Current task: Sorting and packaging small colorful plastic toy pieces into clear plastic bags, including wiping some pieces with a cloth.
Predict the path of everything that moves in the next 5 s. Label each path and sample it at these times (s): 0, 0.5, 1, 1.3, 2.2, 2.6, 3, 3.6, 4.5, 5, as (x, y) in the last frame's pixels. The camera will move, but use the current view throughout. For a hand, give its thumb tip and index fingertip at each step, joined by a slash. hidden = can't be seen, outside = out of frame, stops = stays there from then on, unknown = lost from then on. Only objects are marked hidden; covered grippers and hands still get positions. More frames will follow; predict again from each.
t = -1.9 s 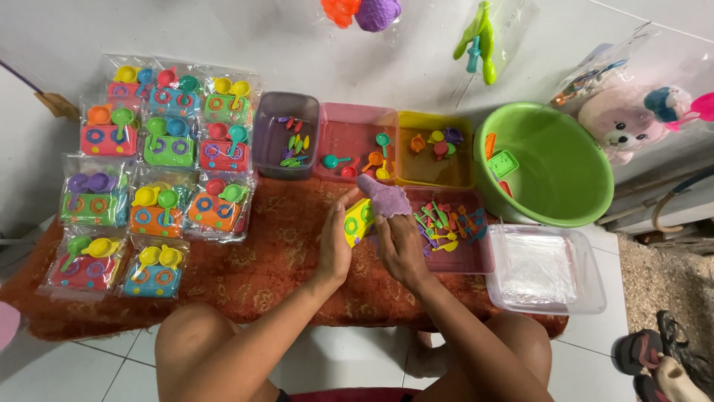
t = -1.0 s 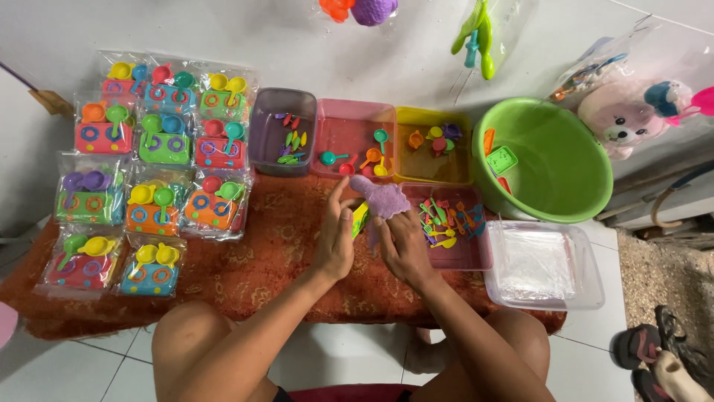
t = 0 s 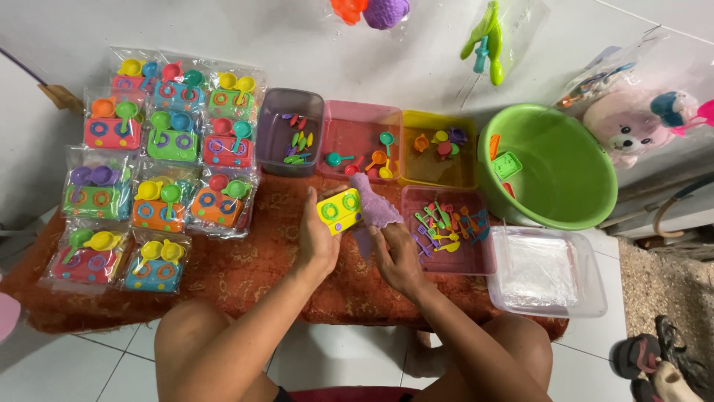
yellow toy stove: (339, 210) (353, 230) hidden hidden (356, 222) (348, 220) (348, 219) (352, 214) (335, 212) (326, 211)
purple cloth: (377, 209) (368, 211) (357, 220) (367, 216) (377, 205) (373, 208) (369, 216) (382, 205) (359, 213) (353, 213)
left hand: (307, 188)/(340, 184) (354, 181)/(357, 185) (318, 181)/(324, 188) (345, 198)/(346, 196) (343, 193)/(354, 179) (323, 188)/(352, 186) (337, 184)/(356, 181) (317, 187)/(358, 190) (327, 169)/(333, 178) (302, 179)/(313, 185)
right hand: (373, 230)/(381, 249) (365, 241)/(367, 251) (353, 250)/(363, 256) (366, 246)/(371, 257) (376, 222)/(377, 243) (371, 232)/(364, 237) (366, 237)/(358, 239) (400, 210)/(395, 236) (358, 245)/(358, 252) (350, 246)/(352, 249)

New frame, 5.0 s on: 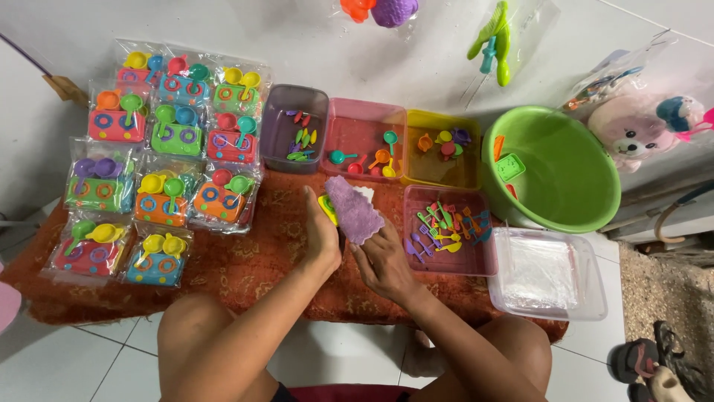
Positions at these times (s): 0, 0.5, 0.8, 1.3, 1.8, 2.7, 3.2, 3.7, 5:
yellow toy stove: (328, 209) (329, 207) (339, 201) (357, 214) (365, 220) (355, 222) (350, 223) (336, 217) (370, 224)
purple cloth: (355, 211) (358, 205) (373, 209) (384, 201) (384, 200) (353, 216) (366, 209) (360, 214) (388, 202)
left hand: (304, 177)/(315, 183) (305, 190)/(327, 183) (314, 190)/(329, 180) (333, 193)/(354, 185) (353, 202)/(352, 185) (307, 175)/(328, 185) (332, 194)/(369, 200) (319, 193)/(340, 190) (378, 207)/(365, 192)
right hand: (351, 243)/(354, 247) (362, 238)/(358, 244) (394, 220)/(386, 243) (382, 215)/(388, 240) (387, 211)/(391, 238) (355, 246)/(362, 250) (365, 236)/(361, 239) (355, 244)/(364, 258) (407, 197)/(399, 213)

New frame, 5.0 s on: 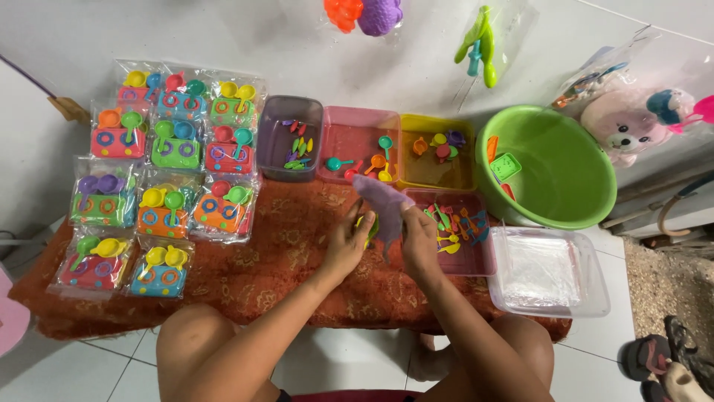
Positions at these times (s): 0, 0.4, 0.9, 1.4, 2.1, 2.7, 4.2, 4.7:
yellow toy stove: (368, 229) (366, 248) (372, 224) (388, 221) (401, 224) (361, 203) (361, 209) (370, 221)
purple cloth: (385, 207) (417, 200) (391, 222) (376, 238) (378, 248) (396, 196) (383, 211) (390, 203)
left hand: (375, 212)/(362, 197) (374, 263)/(363, 214) (388, 242)/(382, 191) (394, 252)/(383, 188) (407, 258)/(407, 204) (349, 197)/(370, 195) (371, 198)/(377, 186) (362, 211)/(382, 209)
right hand: (403, 202)/(395, 218) (452, 189)/(438, 188) (380, 220)/(387, 217) (386, 225)/(392, 218) (393, 222)/(396, 218) (386, 221)/(387, 225) (374, 242)/(379, 254) (388, 227)/(379, 224)

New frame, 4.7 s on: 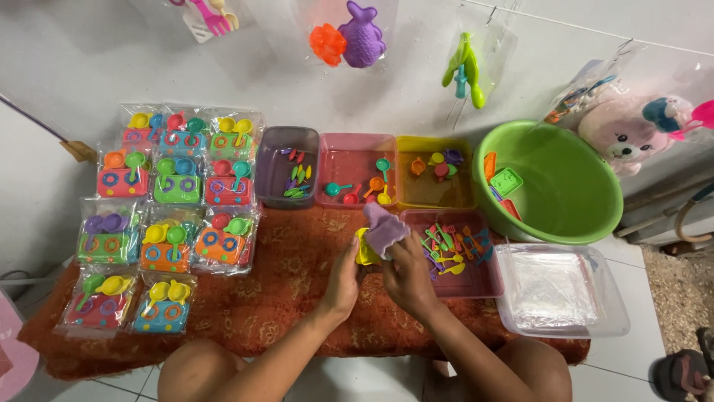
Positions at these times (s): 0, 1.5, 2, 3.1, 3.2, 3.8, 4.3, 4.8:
yellow toy stove: (366, 247) (355, 240) (356, 239) (344, 234) (349, 238) (352, 237) (361, 238) (361, 241)
purple cloth: (384, 229) (379, 230) (377, 239) (365, 260) (371, 249) (367, 260) stops
left hand: (357, 238)/(378, 234) (345, 220)/(362, 227) (348, 227)/(361, 247) (329, 221)/(350, 221) (336, 225)/(346, 221) (339, 233)/(364, 222) (347, 242)/(369, 224) (340, 244)/(358, 214)
right hand: (384, 253)/(374, 250) (378, 253)/(371, 254) (384, 259)/(376, 264) (376, 265)/(384, 273) (374, 273)/(375, 279) (374, 270)/(368, 267) (368, 293)/(368, 285) (364, 293)/(359, 285)

